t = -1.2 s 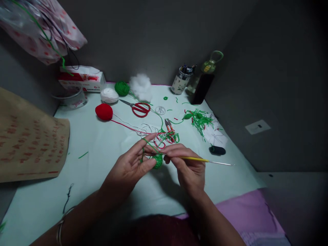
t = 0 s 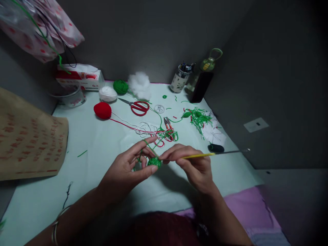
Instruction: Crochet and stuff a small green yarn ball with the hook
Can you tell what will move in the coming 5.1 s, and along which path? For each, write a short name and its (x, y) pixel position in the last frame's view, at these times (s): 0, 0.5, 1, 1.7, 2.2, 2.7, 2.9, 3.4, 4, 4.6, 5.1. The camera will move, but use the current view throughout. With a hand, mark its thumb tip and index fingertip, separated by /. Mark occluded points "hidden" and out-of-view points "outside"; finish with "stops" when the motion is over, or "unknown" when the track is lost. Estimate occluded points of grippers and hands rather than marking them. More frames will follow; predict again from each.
yellow-handled crochet hook: (199, 156) (179, 204) (204, 172) (198, 153) (195, 161) (192, 161) (192, 149) (195, 150) (197, 152) (196, 180) (209, 187)
left hand: (158, 164)/(155, 138) (160, 163)/(156, 138) (158, 169)/(157, 137) (154, 153)/(164, 147) (165, 172)/(158, 139) (165, 171)/(155, 136) (165, 169)/(157, 137) (164, 171)/(160, 142) (165, 172)/(160, 142) (158, 164)/(157, 141) (158, 164)/(155, 142)
right hand: (176, 161)/(168, 162) (164, 173)/(156, 172) (177, 167)/(173, 165) (182, 158)/(179, 157) (171, 159)/(168, 157) (168, 160)/(164, 158) (176, 153)/(170, 153) (175, 158)/(171, 159) (177, 158)/(172, 159) (169, 171)/(159, 171) (176, 174)/(167, 169)

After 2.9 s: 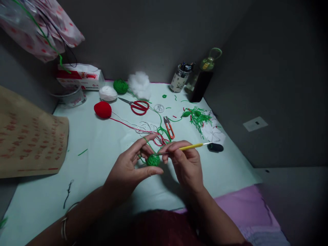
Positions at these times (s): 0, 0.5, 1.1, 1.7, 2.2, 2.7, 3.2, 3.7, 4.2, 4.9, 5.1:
yellow-handled crochet hook: (191, 147) (194, 147) (195, 150) (194, 176) (207, 183) (198, 200) (189, 196) (192, 201) (199, 198) (194, 172) (193, 165)
left hand: (164, 167)/(157, 135) (163, 168)/(159, 140) (164, 169)/(160, 140) (158, 162)/(157, 139) (158, 162)/(154, 140) (161, 164)/(153, 141) (162, 163)/(151, 134) (160, 165)/(162, 142) (158, 164)/(154, 135) (156, 158)/(158, 140) (155, 159)/(157, 141)
right hand: (175, 151)/(169, 151) (174, 155)/(170, 157) (176, 155)/(171, 156) (168, 168)/(158, 168) (175, 170)/(166, 166) (167, 174)/(159, 169) (166, 174)/(160, 166) (168, 175)/(161, 170) (176, 180)/(166, 171) (168, 161)/(163, 158) (169, 158)/(165, 156)

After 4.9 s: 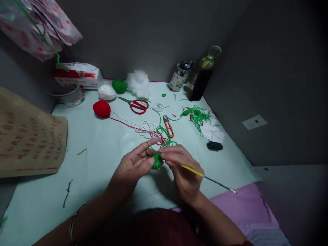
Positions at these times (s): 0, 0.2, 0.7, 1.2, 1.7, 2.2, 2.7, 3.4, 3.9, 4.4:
yellow-handled crochet hook: (193, 171) (192, 163) (191, 152) (200, 161) (200, 154) (197, 154) (196, 158) (198, 145) (205, 149) (203, 154)
left hand: (155, 157)/(157, 139) (154, 157)/(156, 140) (153, 153)/(155, 136) (152, 152)/(154, 135) (152, 151)/(154, 138) (153, 152)/(154, 149) (158, 157)/(149, 128) (157, 157)/(150, 129) (158, 157)/(155, 134) (156, 156)/(156, 135)
right hand: (167, 160)/(162, 157) (168, 157)/(164, 155) (173, 152)/(169, 152) (177, 158)/(171, 156) (180, 152)/(175, 151) (177, 152)/(172, 152) (175, 153)/(171, 152) (182, 149)/(176, 152) (184, 154)/(177, 157) (182, 159)/(173, 161)

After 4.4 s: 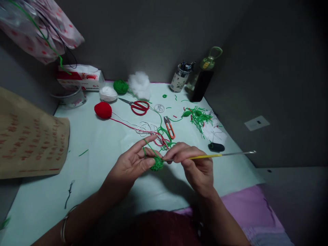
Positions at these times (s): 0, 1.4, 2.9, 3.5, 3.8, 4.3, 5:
small green crocheted ball: (157, 164) (155, 158) (158, 161) (154, 154) (153, 149) (156, 159) (154, 165)
yellow-handled crochet hook: (204, 156) (206, 177) (191, 163) (186, 147) (184, 143) (189, 173) (177, 182)
left hand: (157, 157)/(157, 136) (158, 156)/(155, 138) (156, 155)/(157, 138) (156, 149)/(160, 137) (152, 144)/(158, 137) (155, 147)/(160, 136) (157, 150)/(160, 137)
right hand: (183, 161)/(174, 162) (172, 167)/(165, 162) (169, 158)/(164, 155) (170, 145)/(165, 144) (169, 142)/(164, 141) (170, 156)/(164, 151) (165, 159)/(158, 154)

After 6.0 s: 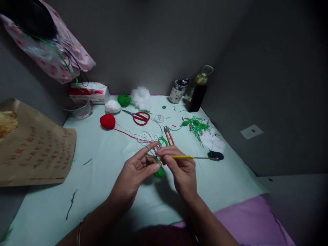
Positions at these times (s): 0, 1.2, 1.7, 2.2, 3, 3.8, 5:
small green crocheted ball: (160, 172) (160, 186) (136, 175) (116, 177) (133, 158) (136, 159) (142, 161)
yellow-handled crochet hook: (182, 157) (183, 163) (155, 175) (127, 193) (147, 164) (153, 150) (160, 144)
orange thread snips: (169, 136) (169, 136) (168, 133) (156, 151) (150, 184) stops
left hand: (160, 162)/(156, 142) (162, 164)/(159, 166) (143, 156)/(139, 156) (104, 163)/(107, 168) (136, 146)/(135, 149) (143, 161)/(145, 152) (145, 159)/(148, 157)
right hand: (168, 155)/(161, 157) (167, 164)/(162, 163) (170, 141)/(169, 138) (165, 150)/(157, 150) (150, 157)/(142, 156) (146, 155)/(144, 145) (151, 147)/(151, 154)

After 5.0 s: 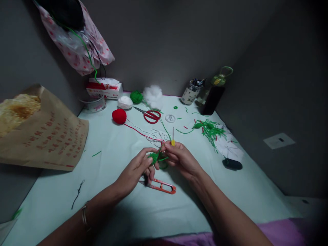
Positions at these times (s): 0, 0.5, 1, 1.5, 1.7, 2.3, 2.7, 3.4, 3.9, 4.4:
small green crocheted ball: (153, 159) (146, 155) (144, 155) (145, 152) (144, 154) (148, 154) (150, 155) (181, 146) (201, 126) (201, 126)
yellow-handled crochet hook: (173, 142) (171, 145) (169, 147) (169, 146) (168, 148) (171, 144) (179, 139) (205, 129) (183, 140) (172, 151)
left hand: (155, 156)/(159, 156) (146, 145)/(151, 155) (145, 146)/(148, 163) (149, 148)/(149, 157) (145, 146)/(150, 159) (152, 157)/(149, 149) (154, 159)/(148, 152) (154, 155)/(154, 149) (153, 154)/(152, 153) (160, 177)/(161, 172)
right hand: (164, 144)/(162, 153) (162, 148)/(161, 157) (160, 149)/(159, 157) (160, 148)/(159, 157) (159, 149)/(159, 159) (163, 144)/(161, 152) (168, 140)/(172, 148) (197, 126)/(195, 135) (179, 141)/(181, 145) (169, 155)/(167, 153)

